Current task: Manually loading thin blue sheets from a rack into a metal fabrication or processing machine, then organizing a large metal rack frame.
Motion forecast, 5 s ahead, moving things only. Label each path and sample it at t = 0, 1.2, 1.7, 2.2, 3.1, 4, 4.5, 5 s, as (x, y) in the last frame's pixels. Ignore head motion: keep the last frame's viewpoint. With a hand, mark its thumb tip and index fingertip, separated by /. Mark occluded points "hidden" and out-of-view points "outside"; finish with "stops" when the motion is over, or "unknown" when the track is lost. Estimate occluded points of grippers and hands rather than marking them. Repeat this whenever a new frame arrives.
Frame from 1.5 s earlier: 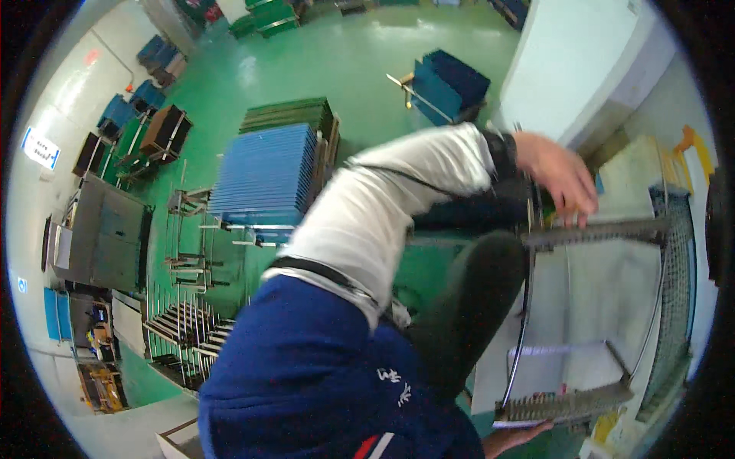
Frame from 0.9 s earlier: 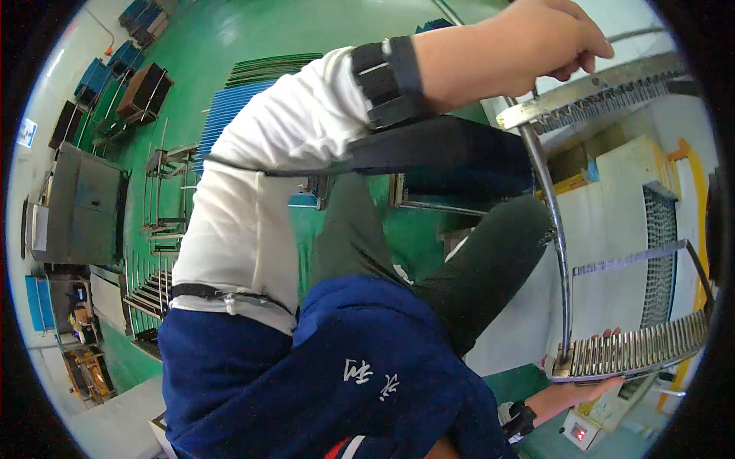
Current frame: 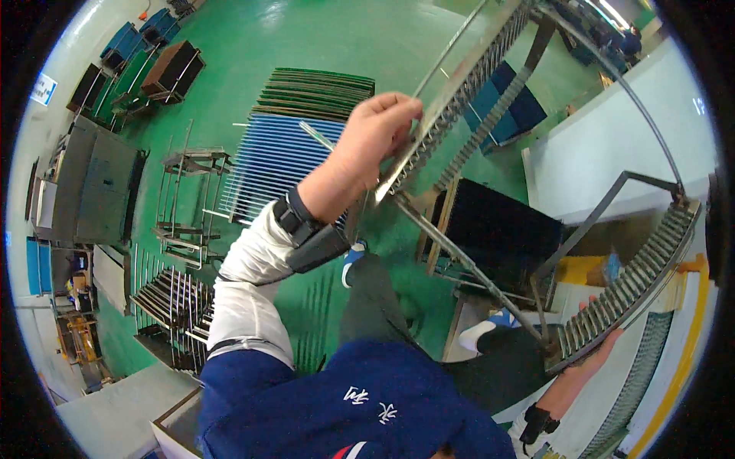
empty slotted metal rack: (557, 195) (258, 99) (267, 98) (246, 141) (257, 183) (128, 234) (95, 342) (111, 336)
left hand: (417, 105)/(420, 113) (202, 180)/(205, 190) (211, 183)/(212, 198) (214, 170)/(218, 182) (215, 158)/(218, 167) (133, 254)/(143, 255) (136, 379)/(142, 378) (148, 381)/(150, 385)
right hand: (620, 330)/(608, 301) (404, 202)/(394, 203) (394, 207)/(402, 205) (412, 210)/(409, 212) (400, 178)/(398, 181) (207, 166)/(226, 170) (133, 264)/(143, 259) (144, 291)/(152, 281)

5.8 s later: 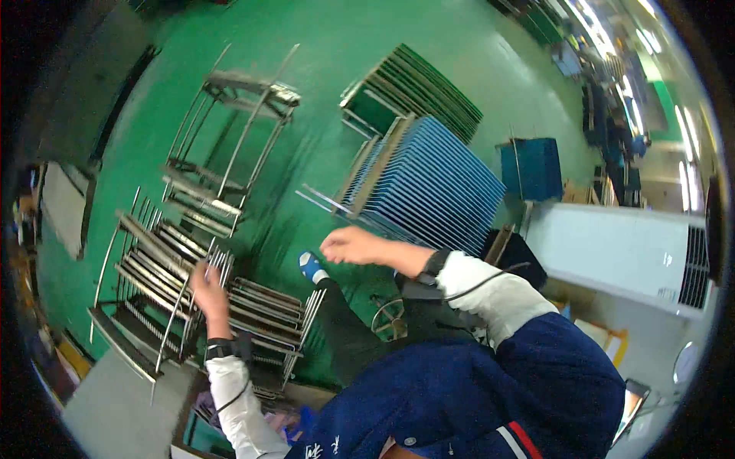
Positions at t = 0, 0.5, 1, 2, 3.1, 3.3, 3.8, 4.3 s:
empty slotted metal rack: (149, 293) (227, 272) (227, 272) hidden hidden hidden hidden hidden
metal rack full of blue sheets: (427, 189) (420, 203) (414, 200) (470, 265) (534, 317) (536, 321) (534, 348) (524, 372)
left hand: (211, 268)/(203, 265) (359, 183)/(345, 180) (367, 146)/(362, 157) (434, 194)/(408, 199) (565, 257)/(556, 259) (568, 264)/(559, 265) (562, 304)/(556, 302) (541, 330)/(537, 331)
right hand: (330, 251)/(326, 251) (504, 209)/(498, 213) (467, 228)/(458, 235) (486, 290)/(477, 295) (505, 366)/(499, 364) (505, 368)/(497, 366) (491, 381)/(481, 380) (474, 406)/(472, 401)

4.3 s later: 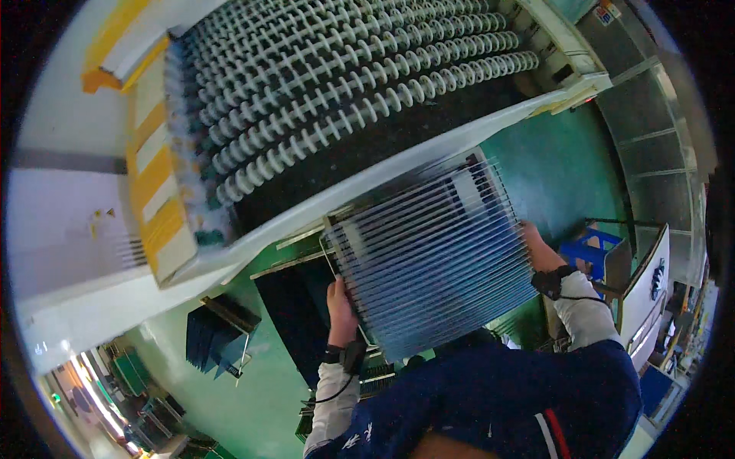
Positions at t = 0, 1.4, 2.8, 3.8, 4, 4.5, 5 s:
metal rack full of blue sheets: (431, 258) (438, 242) stops
thin blue sheet: hidden hidden (476, 389) (326, 10) stops
left hand: (339, 277)/(348, 281) (314, 341)/(315, 338) (375, 397)/(382, 395) (392, 390)/(401, 390) (387, 389)/(395, 386) (383, 386)/(392, 384) (383, 387)/(390, 390)
right hand: (516, 220)/(507, 227) (518, 263)/(523, 251) (508, 340)/(528, 326) (435, 50)/(425, 56) (426, 173)/(420, 176) (467, 317)/(462, 308) (477, 330)/(466, 323)

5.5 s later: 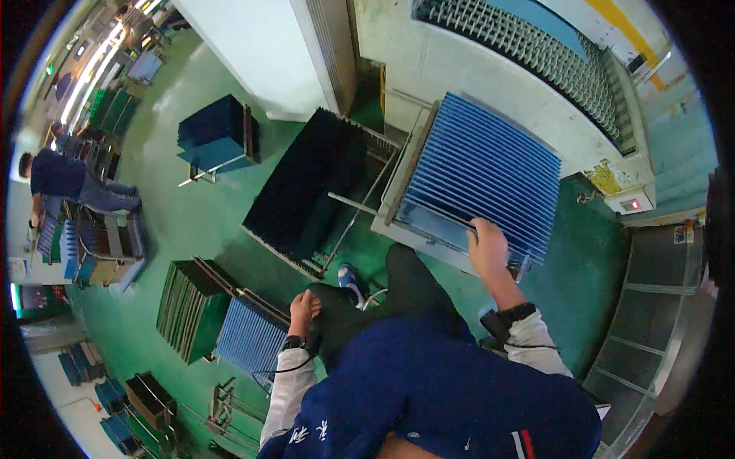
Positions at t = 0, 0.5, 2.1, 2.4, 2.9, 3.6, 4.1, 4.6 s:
left hand: (308, 292)/(313, 298) (297, 301)/(303, 303) (275, 319)/(280, 317) (281, 313)/(286, 311) (275, 317)/(280, 316) (273, 314)/(277, 312) (279, 313)/(283, 311) (278, 310)/(284, 309)
right hand: (469, 234)/(475, 223) (465, 247)/(468, 223) (456, 214)/(463, 208) (461, 212)/(469, 203) (463, 211)/(471, 202) (463, 209)/(471, 197) (464, 213)/(471, 205) (493, 196)/(500, 182)

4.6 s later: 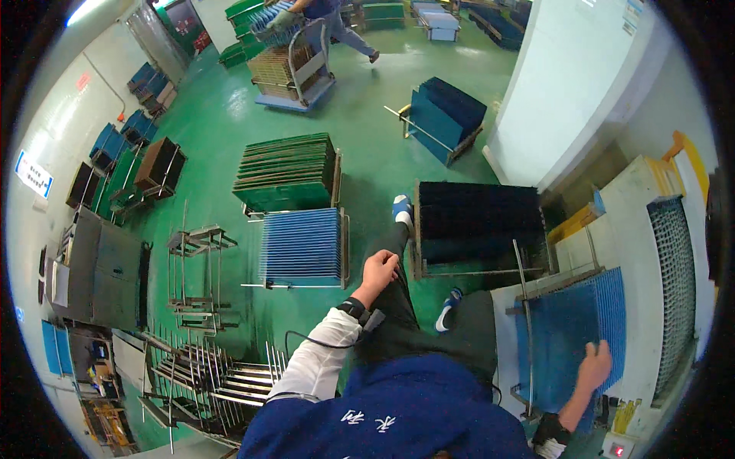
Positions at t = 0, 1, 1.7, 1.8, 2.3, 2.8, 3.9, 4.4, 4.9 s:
thin blue sheet: (563, 342) (671, 328) (687, 285) (687, 285) (687, 285) (687, 285) (687, 285) (687, 285) hidden
left hand: (397, 256)/(398, 261) (393, 252)/(391, 255) (398, 257)/(394, 261) (400, 256)/(397, 259) (412, 245)/(405, 244) (406, 253)/(401, 249) (412, 300)/(407, 278) (414, 296)/(407, 275) (417, 296)/(411, 275)
right hand: (591, 349)/(601, 346) (651, 364)/(649, 365) (672, 323)/(668, 323) (672, 328)/(668, 327) (568, 359)/(577, 351) (558, 363)/(571, 354) (559, 358)/(566, 355) stops

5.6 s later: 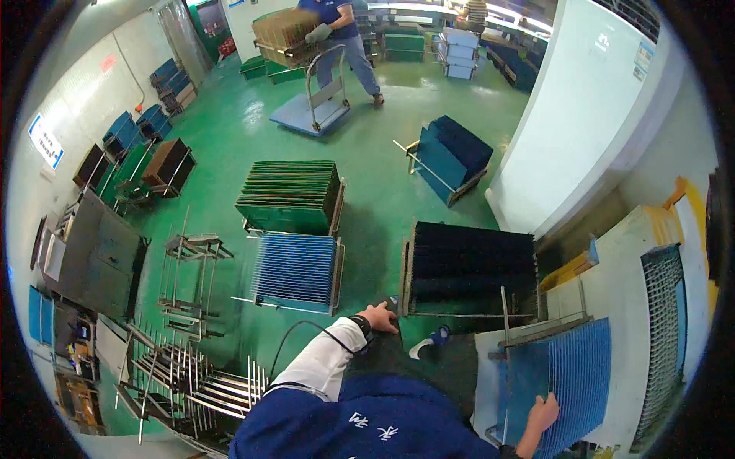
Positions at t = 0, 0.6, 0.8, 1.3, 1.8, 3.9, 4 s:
thin blue sheet: (528, 390) (568, 403) (617, 371) (647, 356) (662, 362) (673, 339) (673, 339)
right hand: (540, 400)/(547, 398) (605, 424)/(619, 414) (623, 437)/(637, 430) (622, 424)/(620, 417) (635, 386)/(636, 388) (543, 400)/(557, 388) (545, 400)/(557, 388)

